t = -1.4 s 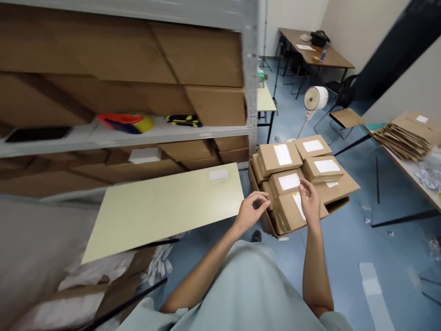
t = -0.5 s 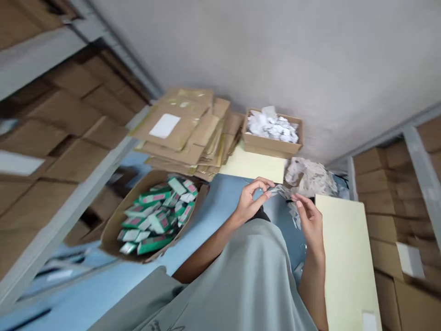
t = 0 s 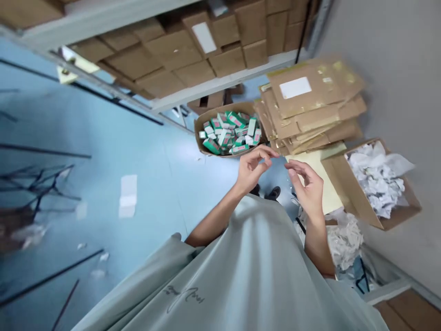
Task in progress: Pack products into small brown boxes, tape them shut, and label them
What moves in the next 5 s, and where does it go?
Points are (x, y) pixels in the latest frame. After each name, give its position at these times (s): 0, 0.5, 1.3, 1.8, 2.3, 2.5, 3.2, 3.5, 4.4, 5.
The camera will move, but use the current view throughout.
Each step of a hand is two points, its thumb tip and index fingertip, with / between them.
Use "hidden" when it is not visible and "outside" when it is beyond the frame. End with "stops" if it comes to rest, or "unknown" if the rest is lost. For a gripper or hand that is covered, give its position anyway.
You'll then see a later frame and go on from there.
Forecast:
green product box with pink cup picture: (236, 120) (236, 120) (236, 120) (236, 120) (233, 121) (235, 122) (227, 133) (228, 140) (251, 281) outside
left hand: (273, 160)/(268, 168) (172, 117)/(189, 129) (138, 93)/(151, 102) (183, 112)/(184, 118) (208, 122)/(209, 124) (216, 128)/(216, 128) (202, 126)/(205, 125) (190, 121)/(199, 120) outside/(266, 317) outside
right hand: (289, 170)/(286, 163) (181, 124)/(181, 125) (151, 102)/(154, 105) (194, 110)/(196, 112) (222, 116)/(222, 110) (227, 121)/(225, 115) (222, 118)/(230, 121) (224, 132)/(231, 137) outside/(235, 306) outside

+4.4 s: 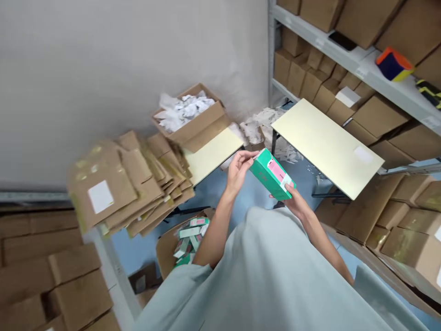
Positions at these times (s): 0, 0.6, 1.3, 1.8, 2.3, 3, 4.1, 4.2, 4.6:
green product box with pink cup picture: (272, 175) (314, 141) (311, 100) (316, 95) (322, 94) (323, 98) (320, 96) (319, 98) (325, 101)
left hand: (254, 159)/(252, 157) (326, 113)/(321, 113) (321, 62)/(319, 69) (321, 58)/(322, 70) (332, 61)/(326, 66) (332, 62)/(329, 67) (328, 73)/(326, 70) (329, 74)/(327, 70) (316, 86)/(316, 94)
right hand: (284, 184)/(277, 181) (327, 147)/(322, 148) (305, 101)/(313, 106) (319, 91)/(309, 98) (314, 94)/(330, 94) (324, 94)/(325, 100) (313, 86)/(334, 80) (315, 87)/(335, 82) (331, 87)/(338, 93)

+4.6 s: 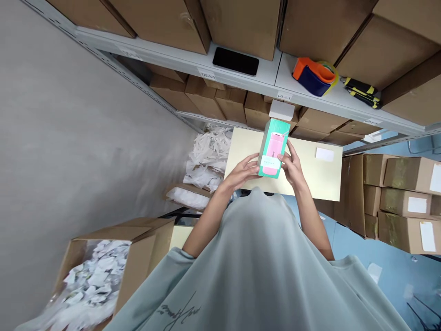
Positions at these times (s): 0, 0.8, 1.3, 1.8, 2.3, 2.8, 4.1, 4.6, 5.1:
green product box with pink cup picture: (274, 149) (275, 154) (281, 157) (279, 157) (271, 157) (248, 176) (259, 172) (245, 157) (243, 144)
left hand: (260, 166)/(261, 155) (272, 174)/(259, 164) (260, 168)/(262, 173) (266, 178)/(271, 172) (262, 179)/(258, 165) unknown
right hand: (278, 153)/(284, 137) (280, 145)/(293, 126) (289, 148)/(297, 134) (292, 148)/(291, 134) (280, 148)/(285, 131) (249, 191)/(249, 184) (268, 165)/(264, 171) (247, 145)/(252, 145) (242, 134)/(246, 128)

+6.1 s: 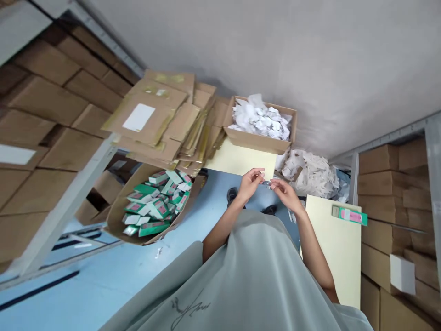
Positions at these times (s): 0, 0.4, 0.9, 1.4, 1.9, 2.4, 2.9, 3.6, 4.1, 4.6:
small brown cardboard box with white label: (145, 112) (145, 112) (146, 114) (137, 104) (186, 117) (292, 186) (368, 275) (355, 286) (359, 285) (360, 293)
left hand: (266, 175)/(264, 171) (162, 157)/(164, 152) (130, 138)/(134, 144) (115, 121)/(131, 133) (137, 135)/(149, 134) (258, 175)/(263, 169) (342, 238)/(339, 227) (351, 254)/(355, 253) (359, 259)/(358, 256) (353, 259)/(353, 259)
right hand: (270, 186)/(268, 182) (181, 162)/(186, 159) (145, 133)/(161, 132) (135, 122)/(154, 132) (222, 138)/(238, 135) (313, 238)/(323, 232) outside/(375, 328) (342, 315)/(344, 316) (347, 308)/(340, 314) (362, 316)/(365, 325)

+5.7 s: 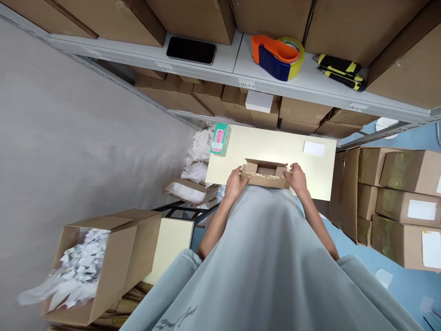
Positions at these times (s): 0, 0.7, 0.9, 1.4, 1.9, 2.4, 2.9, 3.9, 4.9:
orange and blue tape dispenser: (277, 57) (277, 57) (277, 57) (277, 57) (277, 57) (274, 52) (265, 123) (251, 168) (256, 183)
left hand: (249, 176)/(244, 167) (253, 168)/(257, 162) (253, 167)/(257, 164) (253, 166)/(256, 165) (262, 108)/(261, 112) (261, 91)/(260, 102) (256, 154)/(256, 149) (232, 164)/(229, 151) (221, 208)/(234, 209)
right hand: (285, 171)/(287, 166) (289, 168)/(287, 164) (288, 167)/(287, 167) (287, 167)/(286, 168) (286, 101)/(290, 89) (278, 72)/(281, 55) (263, 141)/(265, 130) (251, 185)/(252, 171) (263, 197)/(265, 194)

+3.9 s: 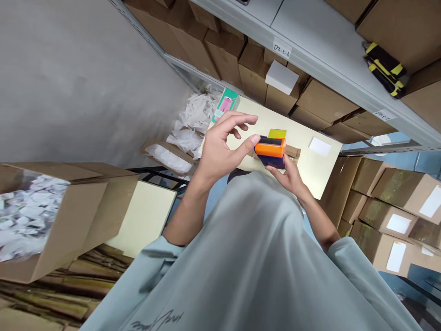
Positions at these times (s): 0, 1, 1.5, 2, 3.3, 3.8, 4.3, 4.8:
small brown cardboard box with white label: (291, 153) (291, 153) (291, 153) (291, 153) (272, 143) (299, 153) (314, 160) (321, 165)
orange and blue tape dispenser: (271, 150) (279, 166) (286, 162) (279, 152) (281, 152) (299, 159) (318, 169) (333, 177)
left hand: (260, 138)/(256, 122) (250, 184)/(264, 189) (246, 140)/(244, 142) (248, 142)/(247, 142) (269, 166)/(269, 135) (276, 167)/(277, 140) (282, 170)/(284, 143) (282, 171)/(284, 144)
right hand: (264, 168)/(265, 154) (275, 184)/(275, 181) (286, 173)/(293, 173) (281, 159)/(288, 162) (281, 161)/(285, 164) (297, 167)/(297, 168) unknown

